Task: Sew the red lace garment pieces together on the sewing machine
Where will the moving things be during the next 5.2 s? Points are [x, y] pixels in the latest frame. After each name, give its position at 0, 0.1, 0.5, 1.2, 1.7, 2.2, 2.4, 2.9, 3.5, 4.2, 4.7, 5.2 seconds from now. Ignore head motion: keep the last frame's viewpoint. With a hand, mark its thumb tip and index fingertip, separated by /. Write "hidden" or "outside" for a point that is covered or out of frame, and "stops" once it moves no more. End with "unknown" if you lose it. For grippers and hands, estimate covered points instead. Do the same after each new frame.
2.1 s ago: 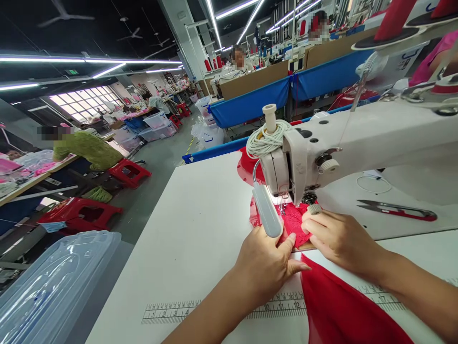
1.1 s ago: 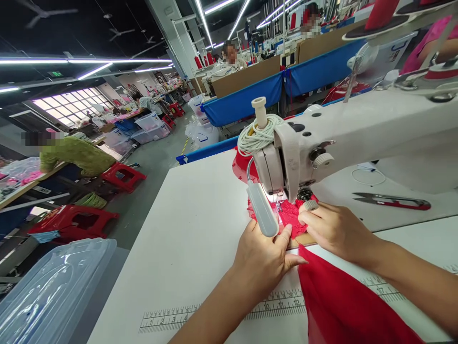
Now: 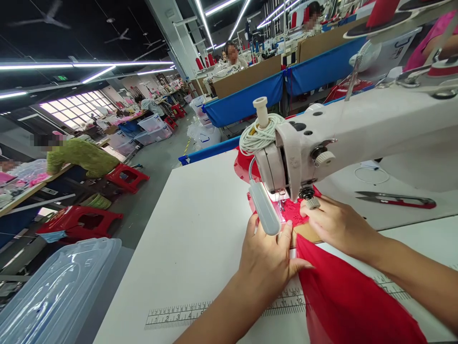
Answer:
red lace garment piece: [285, 211] [284, 210] [282, 207] [275, 205] [271, 201] [267, 196] [265, 193] [255, 186] [252, 178] [248, 181] stops
red lace garment piece: [345, 296] [345, 296] [343, 290] [339, 284] [339, 285] [338, 287] [336, 287] [328, 277] [310, 252] [310, 252] [333, 289] [331, 287]
left hand: [315, 263]/[289, 223] [312, 261]/[288, 222] [313, 257]/[286, 216] [320, 260]/[289, 217] [324, 263]/[289, 226] [311, 254]/[290, 219] [309, 253]/[291, 218] [287, 239]/[287, 220] [258, 183]/[262, 170] unknown
right hand: [317, 212]/[313, 227] [316, 212]/[312, 225] [315, 212]/[307, 222] [308, 220]/[294, 225] [308, 219]/[294, 224] [305, 218]/[297, 225] [305, 217]/[299, 226] [302, 214]/[301, 226] [316, 201]/[301, 209] [313, 199]/[291, 193] [323, 198]/[309, 203] [338, 266]/[341, 275]

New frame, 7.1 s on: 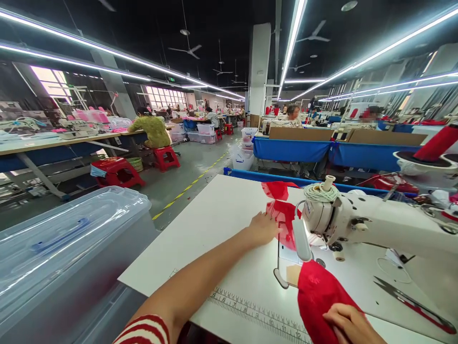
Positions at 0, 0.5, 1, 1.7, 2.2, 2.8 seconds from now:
red lace garment piece: [284, 222] [275, 233] [276, 257] [280, 269] [272, 254] [270, 255]
left hand: [283, 234]/[282, 231] [265, 198]/[260, 196] [259, 241]/[271, 251] [266, 246]/[276, 247] [259, 220]/[267, 220] [263, 216]/[263, 221]

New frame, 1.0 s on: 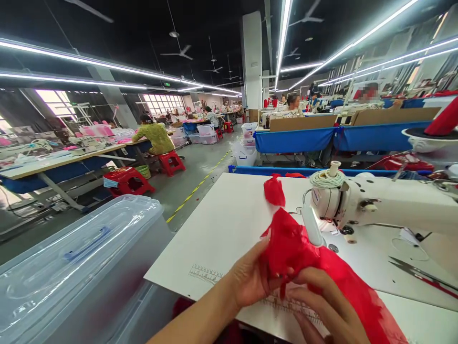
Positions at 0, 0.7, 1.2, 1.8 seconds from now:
red lace garment piece: [288, 245] [292, 254] [283, 242] [281, 243]
left hand: [269, 231]/[283, 240] [276, 235]/[286, 236] [268, 211]/[275, 211] [271, 208]/[272, 212]

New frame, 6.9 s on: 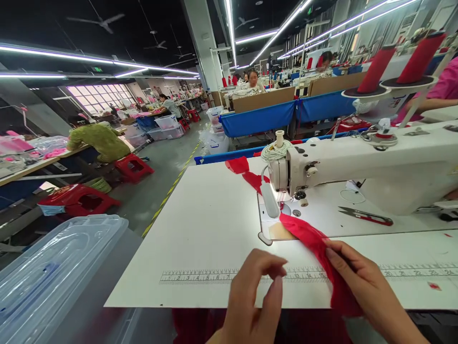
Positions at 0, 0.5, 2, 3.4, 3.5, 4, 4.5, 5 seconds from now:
red lace garment piece: [322, 253] [310, 265] stops
right hand: [323, 253]/[317, 255] [316, 268]/[311, 269] [309, 249]/[310, 241] [313, 260]/[304, 244] [313, 262]/[301, 239] [312, 238]/[306, 229] [301, 230]/[295, 223] [291, 231]/[281, 232]

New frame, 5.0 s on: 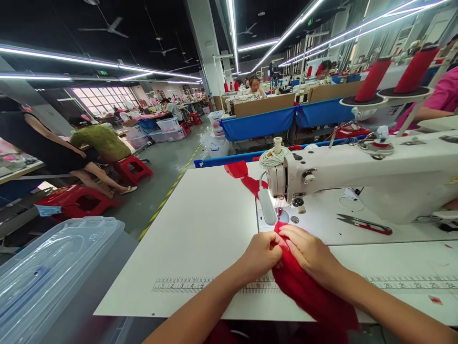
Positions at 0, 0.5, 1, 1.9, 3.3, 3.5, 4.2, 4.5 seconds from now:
red lace garment piece: [308, 279] [300, 265] [302, 265] [303, 266] [303, 265] [303, 264] [303, 257] [303, 257]
left hand: [278, 251]/[283, 253] [270, 225]/[274, 231] [282, 245]/[283, 227] [280, 243]/[279, 230] [281, 241]/[278, 227] [281, 240]/[277, 228] [293, 252]/[283, 232] [299, 265]/[285, 234]
right hand: [289, 239]/[278, 239] [301, 239]/[283, 233] [299, 237]/[281, 229] [302, 236]/[284, 224] [299, 231]/[283, 222] [295, 231]/[281, 222] [304, 235]/[289, 237] [305, 236]/[289, 236]

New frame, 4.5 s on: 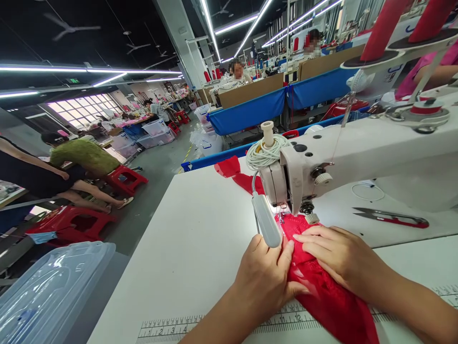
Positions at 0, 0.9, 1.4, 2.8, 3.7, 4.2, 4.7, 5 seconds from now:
red lace garment piece: [322, 279] [321, 275] [320, 271] [315, 266] [310, 258] [305, 259] [300, 247] [301, 250]
left hand: [321, 298]/[293, 246] [308, 278]/[290, 234] [309, 281]/[290, 240] [309, 274]/[289, 232] [290, 252]/[285, 228] [296, 283]/[291, 296] [286, 271]/[291, 281] [298, 282]/[296, 282]
right hand: [320, 248]/[299, 248] [315, 238]/[296, 237] [306, 239]/[293, 234] [315, 237]/[306, 243] [319, 234]/[300, 236] [345, 277]/[324, 278] [341, 261]/[314, 250] [336, 248]/[320, 258]

